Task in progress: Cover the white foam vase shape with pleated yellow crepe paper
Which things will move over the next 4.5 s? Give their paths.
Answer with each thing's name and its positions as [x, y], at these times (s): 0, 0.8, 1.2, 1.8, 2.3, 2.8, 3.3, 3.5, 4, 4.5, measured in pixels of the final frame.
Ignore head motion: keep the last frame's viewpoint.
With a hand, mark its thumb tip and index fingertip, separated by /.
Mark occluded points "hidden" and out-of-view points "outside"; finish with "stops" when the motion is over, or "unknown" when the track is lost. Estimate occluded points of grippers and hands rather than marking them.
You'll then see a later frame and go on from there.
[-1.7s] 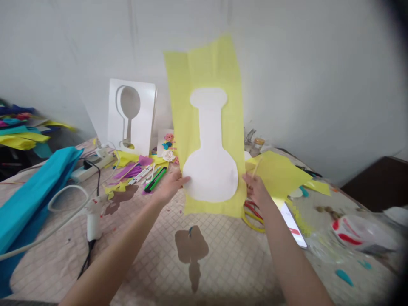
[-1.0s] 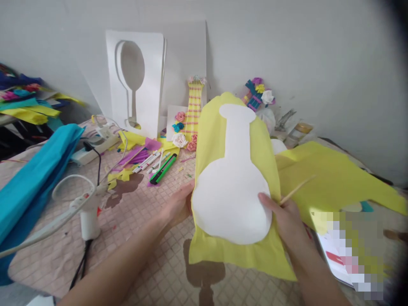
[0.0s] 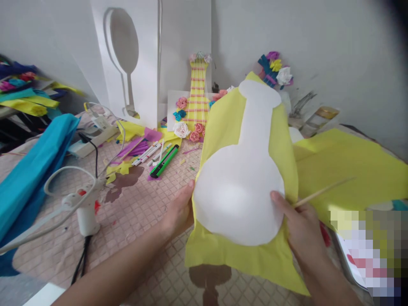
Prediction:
white foam vase shape with yellow crepe paper: [245, 170] [244, 168] [239, 173] [204, 201] [252, 205] [236, 241] [224, 236] [223, 234] [221, 236] [220, 237]
thin wooden stick: [321, 192] [316, 194] [311, 193] [246, 198] [264, 196] [296, 234] [249, 233] [250, 231] [239, 222] [238, 218]
left hand: [198, 180]/[214, 183] [195, 182]/[214, 186] [196, 181]/[213, 179] [167, 197]/[187, 164] [249, 206]/[261, 209] [263, 219]/[250, 230] [238, 201]/[239, 220] [234, 196]/[243, 219] [219, 192]/[237, 196] [225, 195]/[243, 196]
right hand: [271, 196]/[270, 190] [269, 198]/[268, 194] [268, 197]/[266, 192] [229, 211]/[231, 224] [263, 206]/[251, 195] [308, 252]/[284, 235] [282, 251]/[265, 252] [279, 243]/[296, 274] [261, 235]/[255, 233] [258, 225]/[273, 253]

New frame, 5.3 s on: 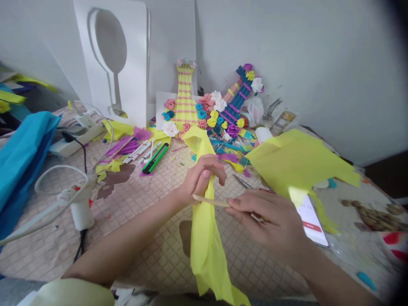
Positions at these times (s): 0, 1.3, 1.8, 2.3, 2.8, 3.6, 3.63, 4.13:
thin wooden stick: [218, 203] [220, 192] [219, 219] [222, 215] [224, 206] [226, 237] [226, 235] [225, 241]
left hand: [207, 174]/[223, 169] [204, 167]/[215, 178] [205, 169]/[217, 181] stops
right hand: [231, 208]/[233, 216] [233, 193]/[231, 194] [239, 220]/[234, 224] [239, 217]/[235, 223] [240, 210]/[238, 220] [248, 234]/[248, 253] [249, 234]/[249, 254] [249, 243]/[245, 257]

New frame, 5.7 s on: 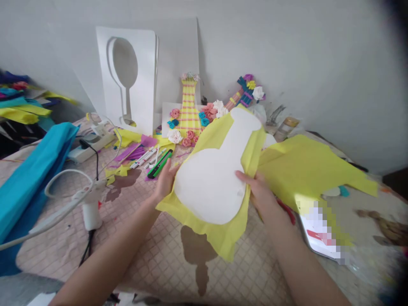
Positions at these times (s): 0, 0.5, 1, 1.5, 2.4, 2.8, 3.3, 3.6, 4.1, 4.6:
white foam vase shape with yellow crepe paper: [218, 170] [231, 174] [228, 177] [230, 176] [231, 176] [230, 176] [230, 177] [228, 178] stops
left hand: [175, 158]/[197, 167] [192, 179]/[195, 178] [192, 178]/[195, 185] [192, 179]/[198, 183] [196, 182]/[192, 186] [195, 182]/[190, 187] [190, 180]/[190, 189] [193, 181]/[190, 184] [194, 181]/[190, 187] [193, 183]/[189, 189]
right hand: [236, 173]/[237, 163] [248, 177]/[251, 172] [246, 178]/[249, 173] [247, 178]/[250, 174] [248, 177]/[252, 174] [247, 177]/[250, 175] [247, 177]/[250, 174] [246, 178]/[249, 175] stops

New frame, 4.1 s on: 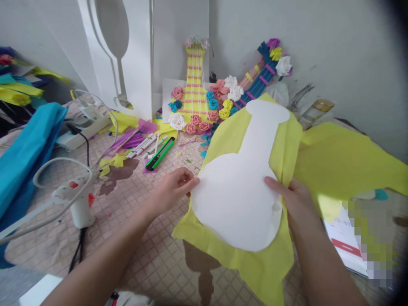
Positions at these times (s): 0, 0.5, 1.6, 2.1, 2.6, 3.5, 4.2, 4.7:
left hand: [199, 179]/[194, 185] [197, 181]/[193, 187] [198, 182]/[194, 185] [197, 185]/[194, 188] [202, 189]/[192, 197] [196, 189]/[188, 199] [196, 188]/[191, 198] [197, 186]/[194, 191]

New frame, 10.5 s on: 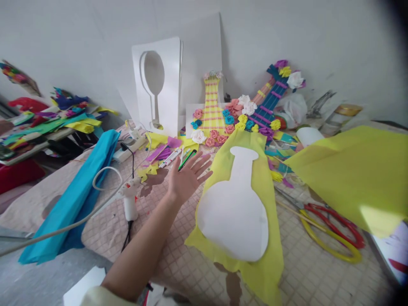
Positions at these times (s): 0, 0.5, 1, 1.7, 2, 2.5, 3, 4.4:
white foam vase shape with yellow crepe paper: [236, 202] [236, 202] [236, 202] [236, 202] [236, 202] [238, 197] [236, 161] [234, 176]
left hand: [181, 155]/[203, 152] [179, 156]/[203, 149] [199, 207]/[258, 208] [187, 230]/[188, 241] [203, 205]/[204, 196] [214, 205]/[216, 194] [215, 168]/[216, 165] [216, 177]/[217, 179]

